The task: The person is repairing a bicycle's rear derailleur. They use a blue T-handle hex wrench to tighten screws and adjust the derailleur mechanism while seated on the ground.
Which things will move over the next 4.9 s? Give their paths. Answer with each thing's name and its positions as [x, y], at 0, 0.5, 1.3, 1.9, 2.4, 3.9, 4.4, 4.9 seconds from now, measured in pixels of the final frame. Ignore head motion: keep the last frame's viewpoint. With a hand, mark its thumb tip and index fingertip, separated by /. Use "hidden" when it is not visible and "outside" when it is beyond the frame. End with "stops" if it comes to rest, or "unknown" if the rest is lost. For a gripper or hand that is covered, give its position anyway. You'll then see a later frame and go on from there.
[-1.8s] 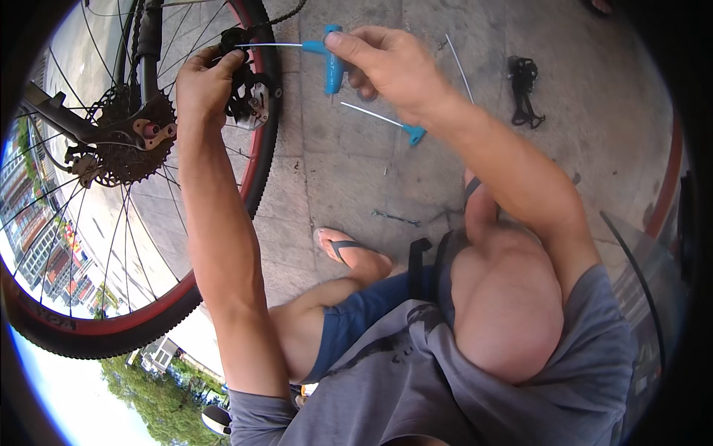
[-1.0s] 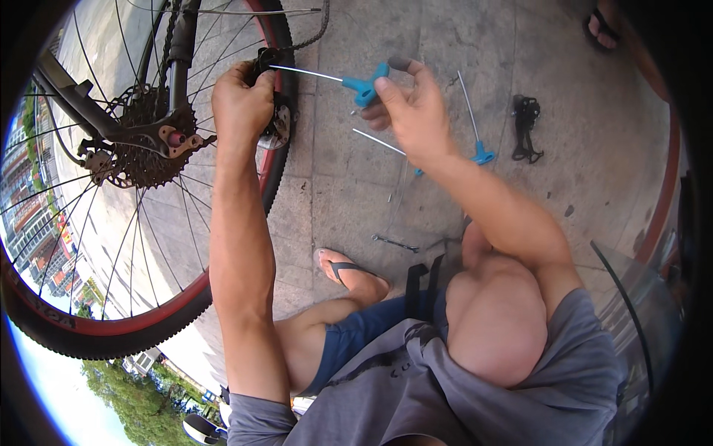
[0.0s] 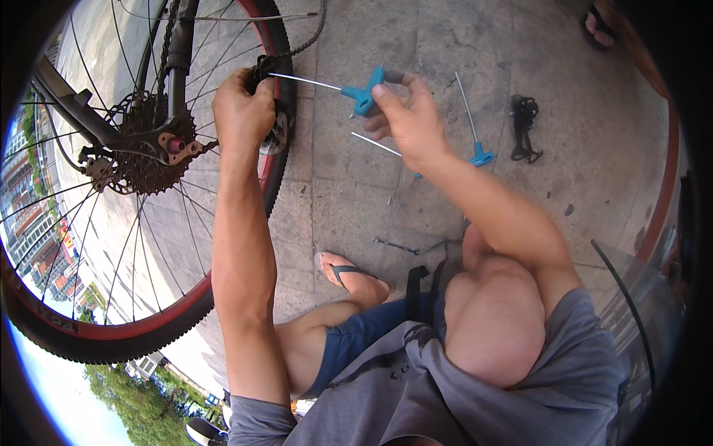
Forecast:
blue T-handle hex wrench: [353, 93] [346, 96] [338, 101] [342, 105] [335, 99] [347, 113] [344, 118] [343, 126]
black and silver rear derailleur: [275, 116] [274, 119] [273, 124] [272, 122] [272, 126] [279, 134] [279, 125] [276, 138]
bicycle chain: [304, 46] [301, 47] [304, 50] [304, 55] [301, 54] [312, 59] [317, 63] [322, 56]
left hand: [266, 78]/[260, 72] [264, 82]/[256, 76] [265, 85]/[258, 77] [268, 83]/[263, 77] [262, 84]/[257, 78] [274, 86]/[267, 79] [281, 97]/[273, 89] [296, 117]/[322, 113]
right hand: [375, 89]/[374, 85] [366, 103]/[358, 117] [357, 129]/[353, 105] [358, 130]/[358, 107] [351, 123]/[351, 103] [363, 133]/[360, 116] [356, 144]/[365, 126] [349, 146]/[346, 118]

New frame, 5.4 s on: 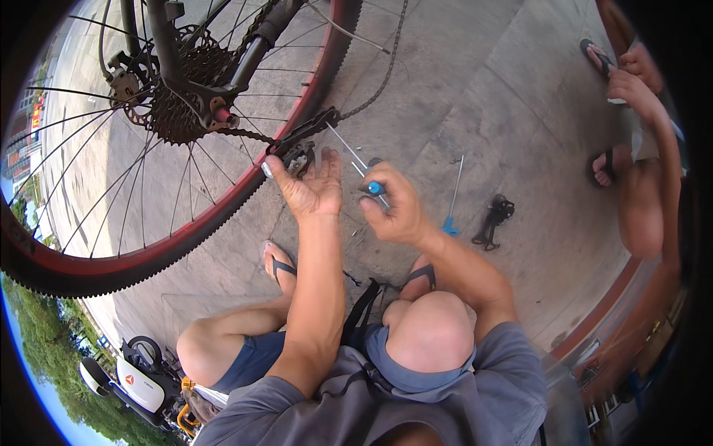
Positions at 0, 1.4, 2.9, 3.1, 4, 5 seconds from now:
blue T-handle hex wrench: [370, 182] [376, 82] hidden hidden [317, 136] [312, 130]
black and silver rear derailleur: [296, 151] [302, 127] [296, 104] [304, 101] [314, 116] [310, 110]
bicycle chain: [362, 107] [301, 113] [246, 122] [253, 121] [271, 105] [269, 106]
left hand: [265, 156]/[294, 145] [304, 128]/[285, 116] [269, 131]/[289, 91] [288, 115]/[307, 72] [303, 87]/[315, 88] [301, 86]/[304, 90]
right hand: [363, 199]/[365, 186] [370, 90]/[367, 79] [318, 122]/[309, 85] [315, 118]/[316, 85] [327, 151]/[313, 131] [315, 137]/[310, 119]

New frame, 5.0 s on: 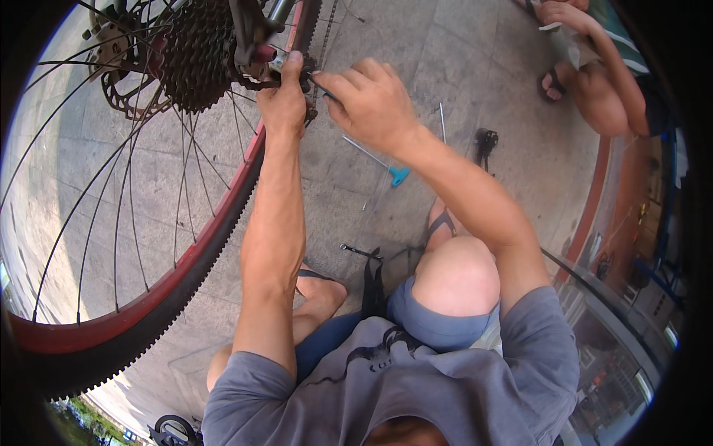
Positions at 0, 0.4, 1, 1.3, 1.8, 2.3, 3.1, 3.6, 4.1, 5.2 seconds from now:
blue T-handle hex wrench: [324, 89] [326, 82] [315, 73] [313, 70] [315, 73] [324, 78] [332, 100] [327, 113] [363, 60] [356, 60]
black and silver rear derailleur: [303, 80] [302, 71] [302, 67] [300, 66] [301, 70] [299, 66] [303, 71] [296, 67] [305, 81] [304, 109]
bicycle chain: [256, 85] [256, 83] [255, 81] [253, 80] [257, 83] [253, 84] [252, 93] [250, 89] [250, 92] [256, 111]
left hand: [293, 55]/[291, 63] [288, 53]/[284, 62] [285, 52]/[288, 58] [283, 51]/[284, 59] [281, 54]/[283, 61] [276, 54]/[280, 54] [290, 61]/[289, 69] [283, 54]/[281, 63] [277, 76]/[301, 53] [308, 129]/[285, 89]
right hand: [326, 97]/[323, 77] [319, 92]/[335, 86] [318, 75]/[334, 86] [317, 73]/[331, 87] [319, 67]/[324, 85] [310, 85]/[330, 88] [319, 122]/[336, 109] [323, 141]/[341, 124] [351, 63]/[342, 80] [346, 80]/[340, 64]

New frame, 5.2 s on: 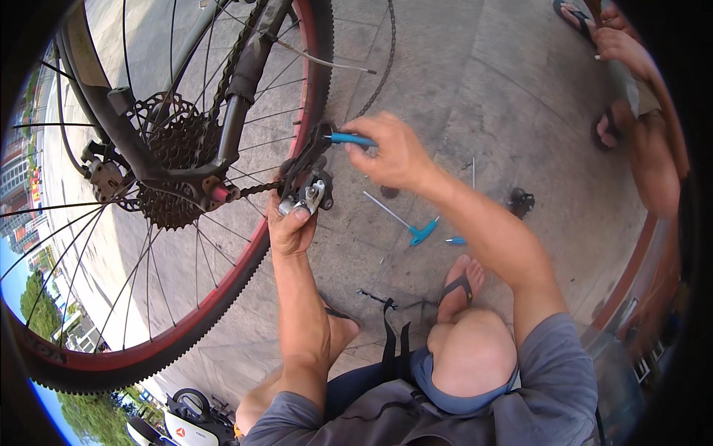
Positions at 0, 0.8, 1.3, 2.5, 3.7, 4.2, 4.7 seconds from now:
blue T-handle hex wrench: [352, 139] [339, 151] [328, 146] [334, 141] [450, 198] stops
black and silver rear derailleur: [308, 185] [306, 195] [303, 192] [305, 188] [307, 196] [300, 164] [306, 178]
bicycle chain: [261, 188] [262, 193] [265, 191] [261, 188] [271, 173] [278, 157] [261, 179]
left hand: [305, 212]/[293, 158] [308, 231]/[301, 155] [279, 145]/[313, 135] [297, 144]/[312, 125] [258, 151]/[320, 157] [315, 213]/[276, 169] [326, 195]/[294, 168]
right hand: [352, 150]/[346, 131] [342, 159]/[331, 144] [338, 154]/[325, 141] [332, 150]/[330, 137] [332, 169]/[309, 150] [333, 144]/[329, 128] [336, 138]/[319, 118]

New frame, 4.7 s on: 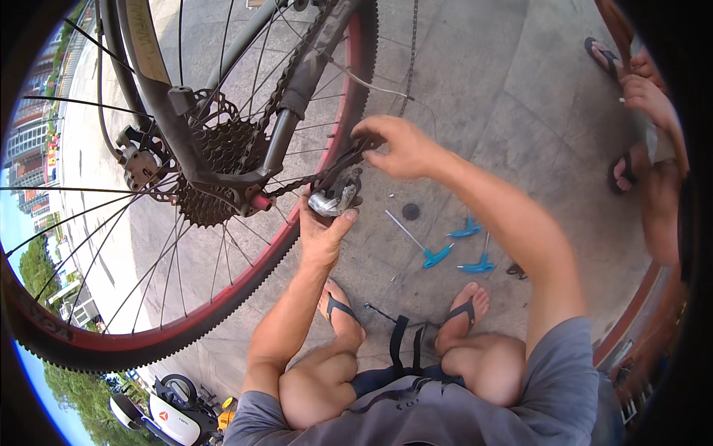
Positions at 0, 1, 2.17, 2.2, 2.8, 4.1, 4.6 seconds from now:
black and silver rear derailleur: [335, 192] [318, 187] [294, 202] [294, 203] [304, 212] [328, 184] [327, 167]
bicycle chain: [292, 186] [297, 178] [354, 82] [354, 82] [349, 73] [353, 82] [358, 79]
left hand: [354, 211]/[324, 180] [341, 207]/[299, 178] [296, 228]/[264, 206] [296, 229]/[263, 206] [315, 244]/[270, 212] [341, 207]/[301, 177] [341, 194]/[312, 158]
right hand: [369, 157]/[356, 135] [353, 148]/[346, 126] [308, 216]/[295, 205] [307, 216]/[295, 206] [316, 240]/[296, 216] [329, 217]/[317, 192] [326, 204]/[318, 177]

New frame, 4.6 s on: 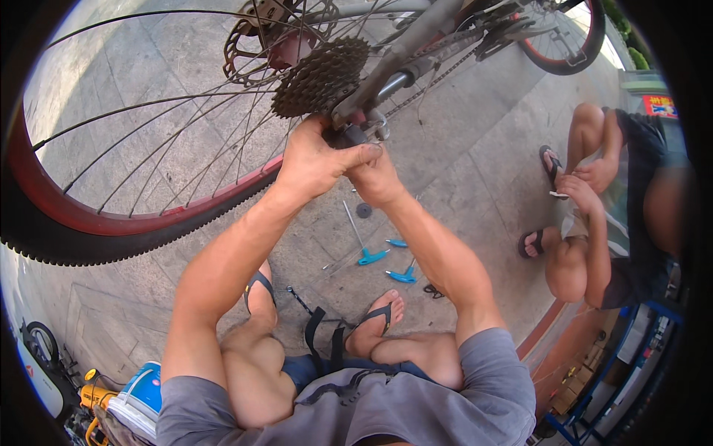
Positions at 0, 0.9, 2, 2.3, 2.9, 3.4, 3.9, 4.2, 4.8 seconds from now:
black and silver rear derailleur: [359, 130] [347, 135] [346, 133] [329, 135] [334, 135] [342, 136] [344, 135] [344, 136] [359, 136]
bicycle chain: [429, 87] [426, 79] [402, 98] [423, 91] [360, 57] [450, 69] [447, 65] [431, 77] [395, 92]
left hand: [376, 153]/[349, 118] [306, 183]/[310, 152] [307, 160]/[311, 140] [297, 161]/[299, 148] [301, 172]/[299, 150] [303, 165]/[305, 138] [309, 161]/[307, 140] [315, 163]/[313, 143] [321, 165]/[321, 138]
right hand: [336, 161]/[331, 137] [343, 155]/[338, 119] [404, 115]/[357, 95] [373, 111]/[350, 103] [339, 159]/[349, 98] [345, 157]/[372, 118] [354, 154]/[366, 132] [353, 150]/[363, 130] [356, 152]/[373, 134]

